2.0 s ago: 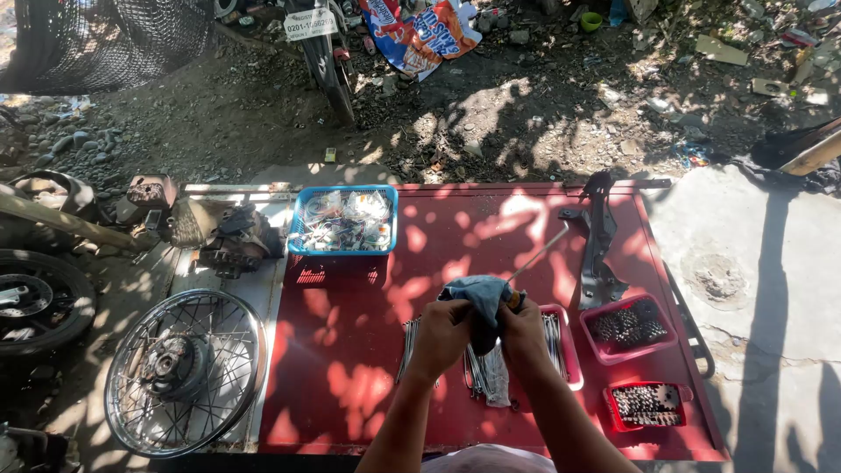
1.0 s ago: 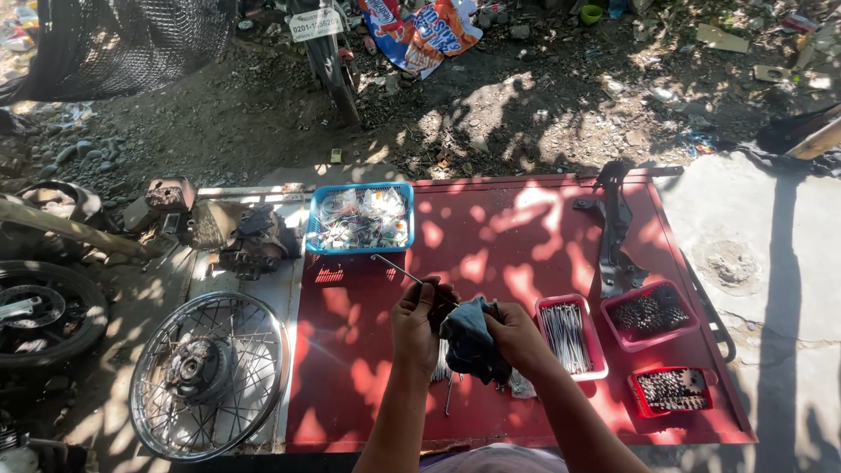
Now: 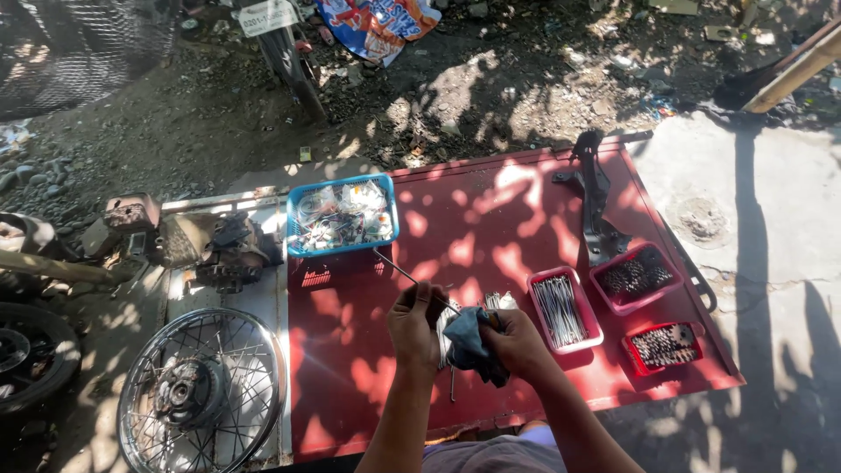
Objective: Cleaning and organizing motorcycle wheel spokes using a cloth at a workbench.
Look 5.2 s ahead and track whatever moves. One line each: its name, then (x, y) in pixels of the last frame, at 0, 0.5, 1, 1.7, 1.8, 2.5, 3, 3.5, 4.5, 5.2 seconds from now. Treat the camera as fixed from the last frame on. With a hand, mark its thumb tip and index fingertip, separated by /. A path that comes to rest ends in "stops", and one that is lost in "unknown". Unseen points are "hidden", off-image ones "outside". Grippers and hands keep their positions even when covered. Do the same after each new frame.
blue-grey cloth rag: (473, 343) (531, 349) (601, 355) (580, 344) (576, 346) (535, 407) (526, 397) (526, 395) (517, 324) (539, 295)
metal wheel spoke: (415, 280) (496, 283) (556, 305) hidden hidden hidden hidden hidden hidden hidden
metal wheel spoke: hidden hidden hidden hidden hidden (504, 354) (495, 358) (494, 388) (453, 310) (463, 290)
metal wheel spoke: hidden hidden hidden hidden hidden (507, 354) (498, 359) (497, 388) (459, 312) (475, 291)
left hand: (423, 287)/(428, 286) (509, 300)/(504, 293) (561, 302)/(551, 301) (566, 337)/(546, 340) (562, 341)/(547, 348) (511, 380)/(513, 383) (503, 367)/(504, 368) (512, 369)/(506, 373) (476, 312)/(473, 315) (470, 290)/(477, 295)
right hand: (469, 337)/(475, 355) (537, 326)/(513, 319) (585, 318)/(577, 315) (572, 331)/(574, 327) (569, 330)/(570, 331) (531, 388)/(524, 382) (516, 382)/(515, 379) (519, 378)/(515, 376) (505, 336)/(517, 323) (526, 291)/(537, 285)

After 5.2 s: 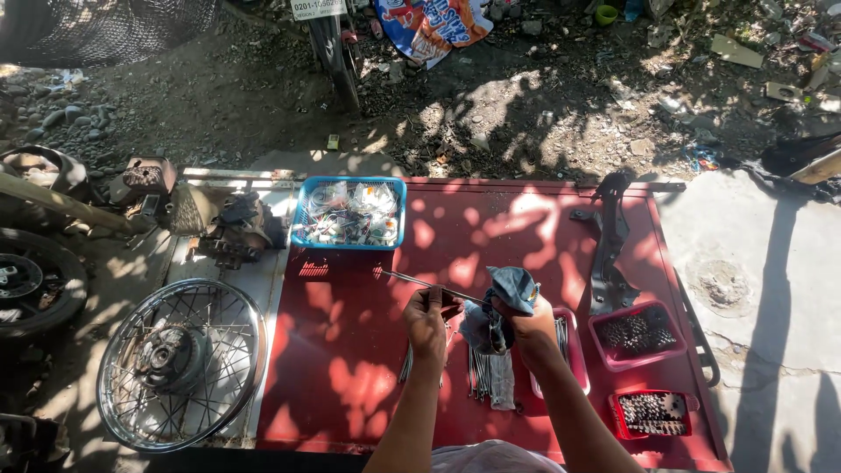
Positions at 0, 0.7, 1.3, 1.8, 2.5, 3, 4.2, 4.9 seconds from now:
blue-grey cloth rag: (501, 305) (502, 305) (501, 302) (516, 303) (503, 290) (495, 298) (481, 349) (498, 321)
metal wheel spoke: (428, 285) (428, 278) (412, 279) (452, 301) (473, 309) (448, 333) (441, 264) (431, 279)
metal wheel spoke: (438, 288) (440, 282) (429, 280) (479, 298) (481, 300) (466, 304) (468, 295) (481, 314)
left hand: (436, 286)/(442, 293) (427, 275)/(435, 284) (424, 275)/(428, 282) (486, 303)/(487, 299) (475, 318)/(470, 335) (470, 316)/(468, 335) (468, 294)/(449, 290) (468, 281)/(470, 288)
right hand: (488, 298)/(501, 294) (485, 296)/(500, 295) (511, 306)/(508, 304) (510, 303)/(514, 310) (512, 300)/(506, 266) (501, 301)/(501, 269) (494, 307)/(493, 323) (522, 278)/(510, 295)

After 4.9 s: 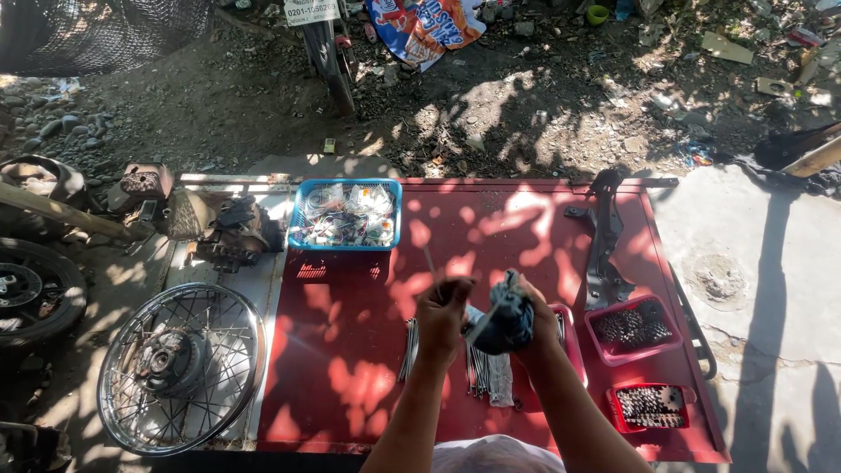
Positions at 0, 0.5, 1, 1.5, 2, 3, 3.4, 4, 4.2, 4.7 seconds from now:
blue-grey cloth rag: (501, 319) (503, 296) (478, 341) (482, 336) (485, 349) (500, 317) (482, 356) (482, 357) (486, 347) (482, 350)
metal wheel spoke: (434, 279) (423, 265) (464, 262) (436, 259) (466, 267) (422, 270) (468, 254) (456, 250) (465, 257) (465, 249)
metal wheel spoke: (484, 313) (502, 239) (502, 265) (443, 249) (493, 279) (467, 287) (469, 271) (460, 277) (473, 248) (470, 279)
left hand: (470, 279)/(473, 286) (450, 276)/(466, 274) (504, 307)/(500, 295) (480, 282)/(478, 283) (500, 298)/(501, 300) (476, 288)/(485, 286) (467, 279)/(491, 296) (467, 275)/(494, 285) (482, 275)/(493, 302) (468, 271)/(493, 279)
right hand: (524, 276)/(512, 294) (519, 276)/(508, 288) (496, 303)/(477, 310) (495, 306)/(485, 316) (487, 306)/(490, 321) (516, 288)/(511, 299) (477, 320)/(471, 327) (479, 323)/(490, 339) (482, 306)/(479, 317) (483, 316)/(481, 326)

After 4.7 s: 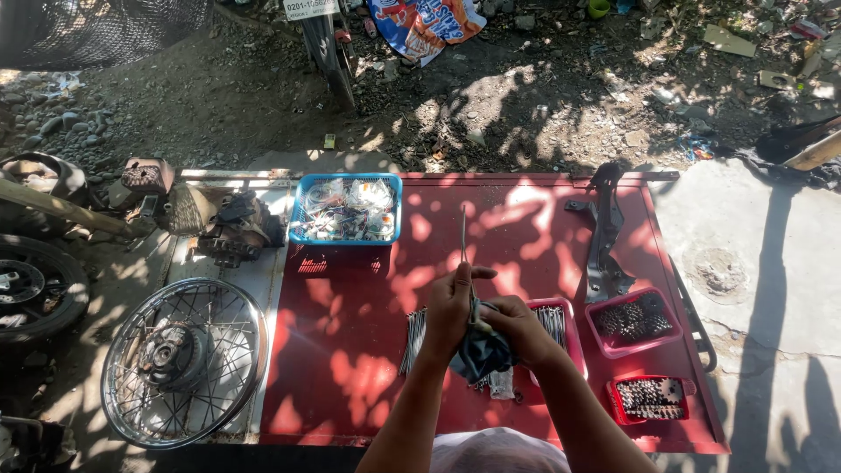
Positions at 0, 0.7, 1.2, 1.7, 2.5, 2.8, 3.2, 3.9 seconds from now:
blue-grey cloth rag: (481, 347) (486, 348) (512, 299) (491, 302) (460, 299) (470, 290) (479, 276) (476, 286)
metal wheel spoke: (464, 246) (452, 235) (449, 243) (443, 251) (448, 251) (426, 255) (425, 264) (448, 278)
metal wheel spoke: (469, 276) (465, 272) (479, 287) (420, 261) (474, 245) (499, 253) (534, 265) (521, 275)
left hand: (466, 267)/(492, 276) (463, 256)/(485, 264) (482, 275)/(493, 271) (473, 265)/(488, 278) (472, 277)/(474, 293) (454, 274)/(455, 275) (458, 300)/(453, 299) (462, 308)/(460, 307)
right hand: (482, 313)/(480, 322) (487, 311)/(491, 326) (532, 256)/(512, 263) (512, 270)/(499, 278) (458, 317)/(457, 311) (473, 296)/(473, 290) (494, 280)/(488, 277) (498, 293)/(487, 286)

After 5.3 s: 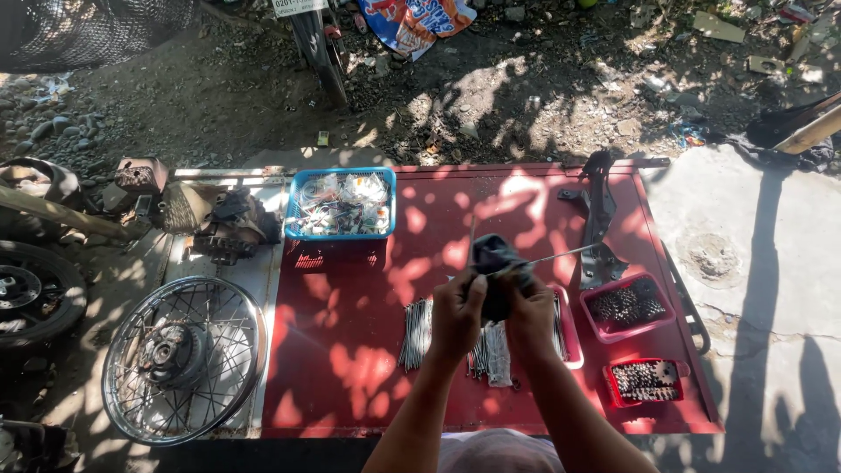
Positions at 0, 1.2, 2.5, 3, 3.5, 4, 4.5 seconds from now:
blue-grey cloth rag: (497, 273) (572, 275) (532, 296) (529, 290) (484, 290) (498, 290) (548, 270)
metal wheel spoke: (470, 250) (460, 258) (474, 279) (472, 276) (485, 264) (493, 257) (414, 256)
metal wheel spoke: (552, 258) (553, 260) (540, 297) (535, 295) (530, 254) (548, 252) (468, 275)
left hand: (483, 280)/(483, 304) (486, 286)/(483, 318) (485, 305)/(477, 343) (482, 303)/(477, 341) (496, 289)/(495, 324) (497, 294)/(491, 329) (431, 278)/(442, 308)
right hand: (508, 275)/(504, 278) (607, 262)/(586, 261) (520, 275)/(524, 272) (523, 275)/(528, 273) (505, 281)/(487, 286) (514, 277)/(504, 294) (591, 256)/(576, 255)

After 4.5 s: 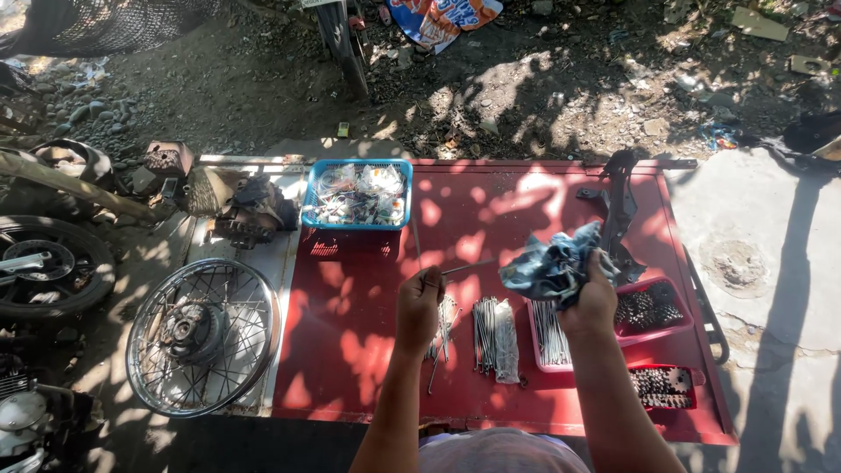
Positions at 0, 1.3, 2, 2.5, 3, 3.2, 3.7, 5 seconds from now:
blue-grey cloth rag: (555, 265) (554, 276) (554, 272) (485, 284) (502, 278) (553, 258) (541, 265) (510, 291)
metal wheel spoke: (418, 244) hidden (463, 306) (465, 304) (467, 302) (468, 301) (459, 299) hidden
metal wheel spoke: (470, 265) (506, 289) (510, 282) (567, 248) (553, 245) (528, 272) (519, 271) (470, 261)
left hand: (434, 267)/(443, 297) (463, 296)/(453, 318) (484, 294)/(486, 298) (493, 305)/(493, 311) (504, 291)/(494, 307) (483, 287)/(483, 307) (474, 283)/(482, 295) (429, 256)/(448, 246)
right hand: (599, 252)/(584, 252) (588, 253)/(580, 255) (586, 256)/(579, 259) (512, 266)/(503, 290) (517, 261)/(506, 264) (602, 243)/(589, 240) (580, 257)/(566, 241) (541, 261)/(528, 266)

